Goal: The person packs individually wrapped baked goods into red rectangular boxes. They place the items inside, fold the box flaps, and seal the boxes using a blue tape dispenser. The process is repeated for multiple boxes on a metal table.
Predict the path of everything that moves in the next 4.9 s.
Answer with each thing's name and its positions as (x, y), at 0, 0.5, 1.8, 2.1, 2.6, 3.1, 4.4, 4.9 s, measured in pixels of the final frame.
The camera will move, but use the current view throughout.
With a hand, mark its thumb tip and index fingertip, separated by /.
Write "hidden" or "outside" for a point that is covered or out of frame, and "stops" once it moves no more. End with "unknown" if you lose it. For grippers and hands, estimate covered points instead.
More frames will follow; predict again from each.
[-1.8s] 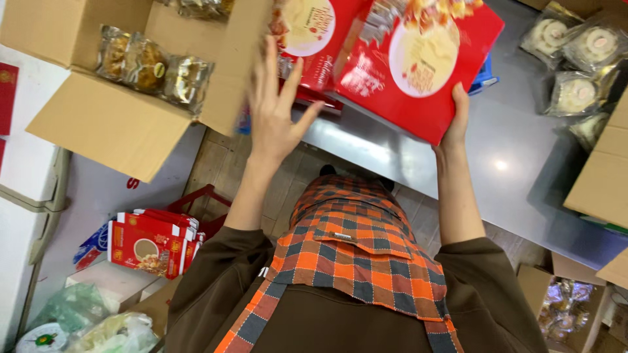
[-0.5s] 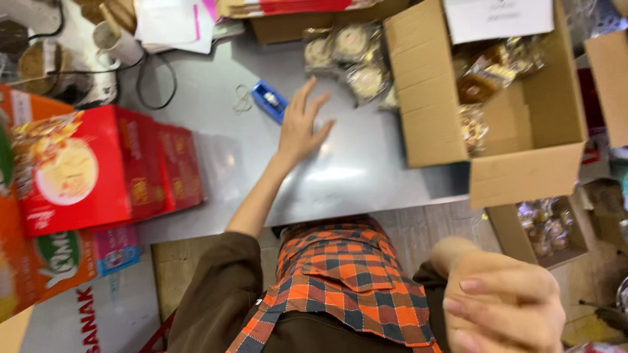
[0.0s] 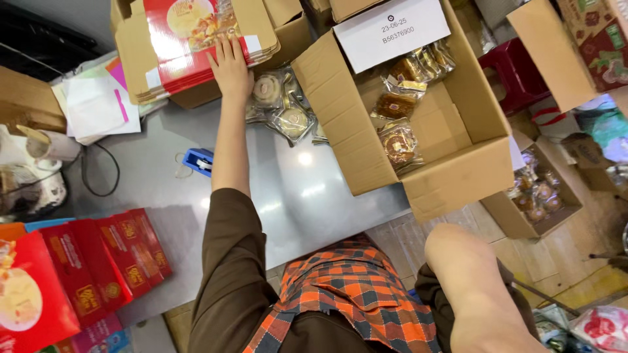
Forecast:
red mooncake box with open flaps: (196, 34) (225, 87) (246, 227) (253, 244) (276, 213) (260, 230) (253, 271) (253, 263)
left hand: (247, 67)/(233, 38) (236, 135)/(238, 124) (235, 207)/(237, 205) (257, 227)/(254, 221) (258, 208)/(219, 174) (243, 222)/(246, 214) (232, 222)/(221, 218) (228, 224)/(225, 213)
right hand: outside (346, 148)/(341, 128) (347, 207)/(325, 169) (291, 234)/(285, 209) (319, 192)/(322, 178) (307, 203)/(343, 164) (301, 204)/(303, 195) (306, 197)/(304, 187)

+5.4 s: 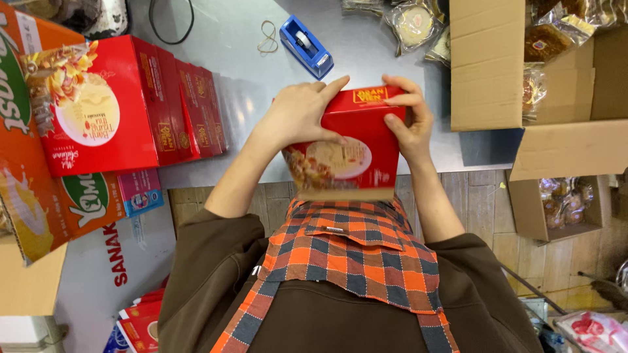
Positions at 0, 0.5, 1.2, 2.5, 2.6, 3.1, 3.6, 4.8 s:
red mooncake box with open flaps: (345, 145) (301, 127) (277, 121) (285, 116) (285, 117) (299, 114) (264, 133) (354, 66)
left hand: (337, 141)/(334, 84) (301, 144)/(284, 111) (291, 133)/(264, 113) (300, 129)/(267, 109) (300, 130)/(266, 109) (286, 146)/(267, 103) (257, 163)/(234, 146) (341, 116)/(333, 98)
right hand: (387, 115)/(392, 103) (348, 58)/(345, 53) (340, 76)/(346, 73) (321, 97)/(337, 106) (320, 100)/(337, 106) (334, 119)/(327, 68) (330, 57)/(332, 55) (344, 109)/(381, 64)

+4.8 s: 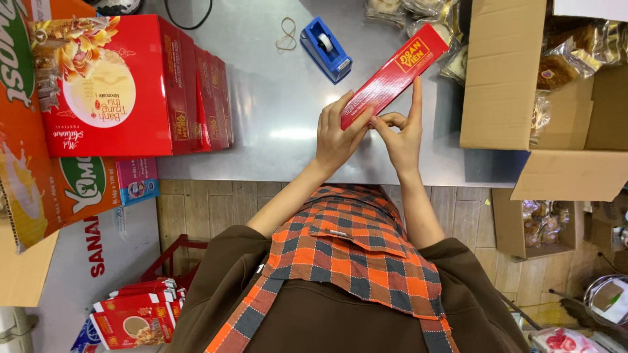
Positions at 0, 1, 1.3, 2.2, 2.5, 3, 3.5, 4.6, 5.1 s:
red mooncake box with open flaps: (392, 78) (396, 75) (402, 77) (396, 90) (376, 109) (403, 121) (387, 93) (397, 79) (395, 74)
brown cardboard carton with white paper label: (559, 93) (559, 93) (559, 93) (559, 93) (559, 93) (559, 93) (559, 93) (559, 93) (560, 78)
left hand: (371, 124)/(369, 107) (377, 111)/(363, 103) (377, 113)/(364, 104) (361, 122)/(358, 108) (318, 140)/(311, 136) (332, 143)/(322, 104) (354, 135)/(355, 103) (382, 128)/(382, 110) (388, 122)/(386, 110)
right hand: (374, 118)/(417, 79) (373, 114)/(413, 87) (369, 124)/(396, 99) (396, 132)/(397, 123) (409, 129)/(414, 116) (394, 117)/(392, 109) (409, 113)/(412, 99) outside unknown

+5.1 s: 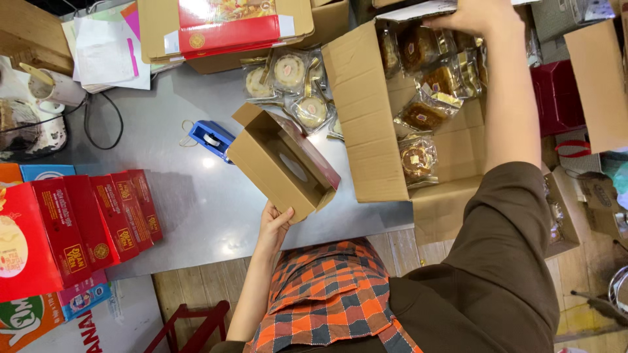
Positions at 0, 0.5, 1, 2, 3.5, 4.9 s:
red mooncake box with open flaps: (285, 162) (283, 160) (284, 160) (278, 164) (285, 165) (235, 202)
wrapped brown mooncakes: (427, 111) (427, 111) (427, 111) (427, 111) (332, 139) (224, 225)
brown cardboard carton with white paper label: (444, 119) (436, 101) (447, 122) stops
left hand: (290, 208)/(289, 193) (292, 207)/(291, 195) (294, 205)/(293, 192) (290, 207)/(291, 192) (307, 205)/(304, 193) (249, 241)/(247, 224)

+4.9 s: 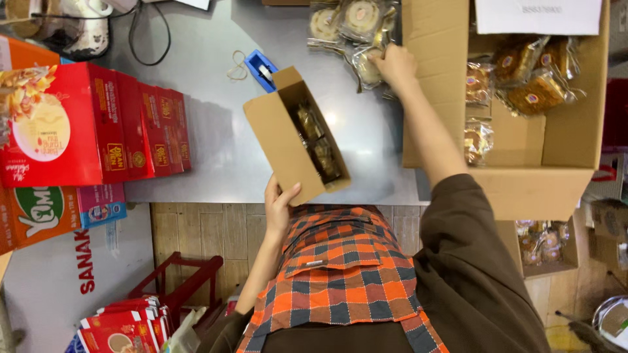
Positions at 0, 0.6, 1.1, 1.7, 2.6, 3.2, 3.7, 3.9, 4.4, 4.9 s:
red mooncake box with open flaps: (297, 135) (302, 146) (318, 139) (277, 154) (262, 154) (163, 223) stops
wrapped white mooncake: (368, 65) (360, 50) (340, 159) (270, 195) stops
wrapped golden mooncake with yellow sticker: hidden hidden hidden hidden (60, 221) (23, 228) (126, 238) (218, 159) (250, 136) (210, 170)
left hand: (297, 183)/(294, 167) (305, 193)/(304, 178) (318, 187)/(318, 170) (249, 177)/(256, 187) (61, 191)/(52, 196) (45, 221)/(10, 230) (132, 281)/(113, 231) (217, 212)/(197, 181) (117, 247)/(76, 239) (131, 218)/(122, 209)
right hand: (370, 52)/(385, 51) (379, 40)/(387, 47) (342, 188)/(355, 181) (298, 186)/(311, 138) (296, 174)/(304, 140) (191, 254)/(171, 246) (171, 226)/(184, 181) (231, 149)/(231, 128) (256, 138)/(252, 121) (118, 178)/(82, 142)

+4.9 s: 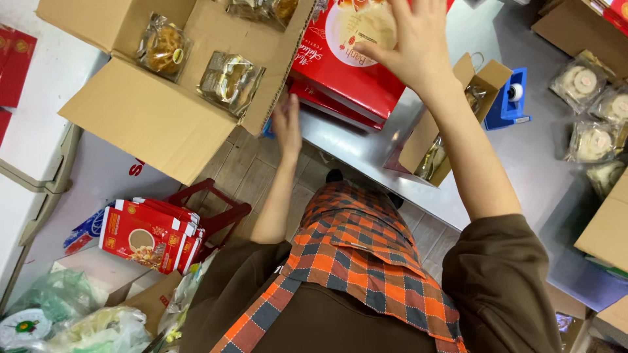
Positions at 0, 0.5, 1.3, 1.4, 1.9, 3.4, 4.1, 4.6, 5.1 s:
closed red mooncake box: (365, 41) (382, 40) (396, 42) (394, 43) (428, 33) (499, 52) (398, 77) (357, 39) (357, 39)
red mooncake box with open flaps: (446, 127) (446, 127) (446, 127) (446, 127) (446, 127) (446, 127) (446, 127) (446, 127) (463, 150)
stack of red mooncake boxes: (334, 108) (334, 108) (363, 116) (361, 116) (381, 108) (421, 124) (363, 148) (323, 120) (323, 120)
orange Yomost cardboard carton: (196, 54) (196, 54) (196, 54) (196, 54) (196, 54) (249, 58) (255, 74) (197, 28) (197, 28)
left hand: (297, 95)/(283, 82) (310, 100)/(303, 88) (314, 80)/(305, 59) (313, 79)/(305, 62) (339, 58)/(345, 56) (293, 100)/(296, 90) (305, 119)/(299, 91) (385, 166)/(390, 143) (409, 209)/(424, 154)
right hand: (363, 54)/outside (347, 103)/(347, 40) (357, 107)/(361, 49) (357, 108)/(361, 50) (385, 95)/(397, 37) (506, 45)/(481, 57) (464, 71)/(453, 85) (530, 159)/(542, 145) (445, 173)/(459, 161)

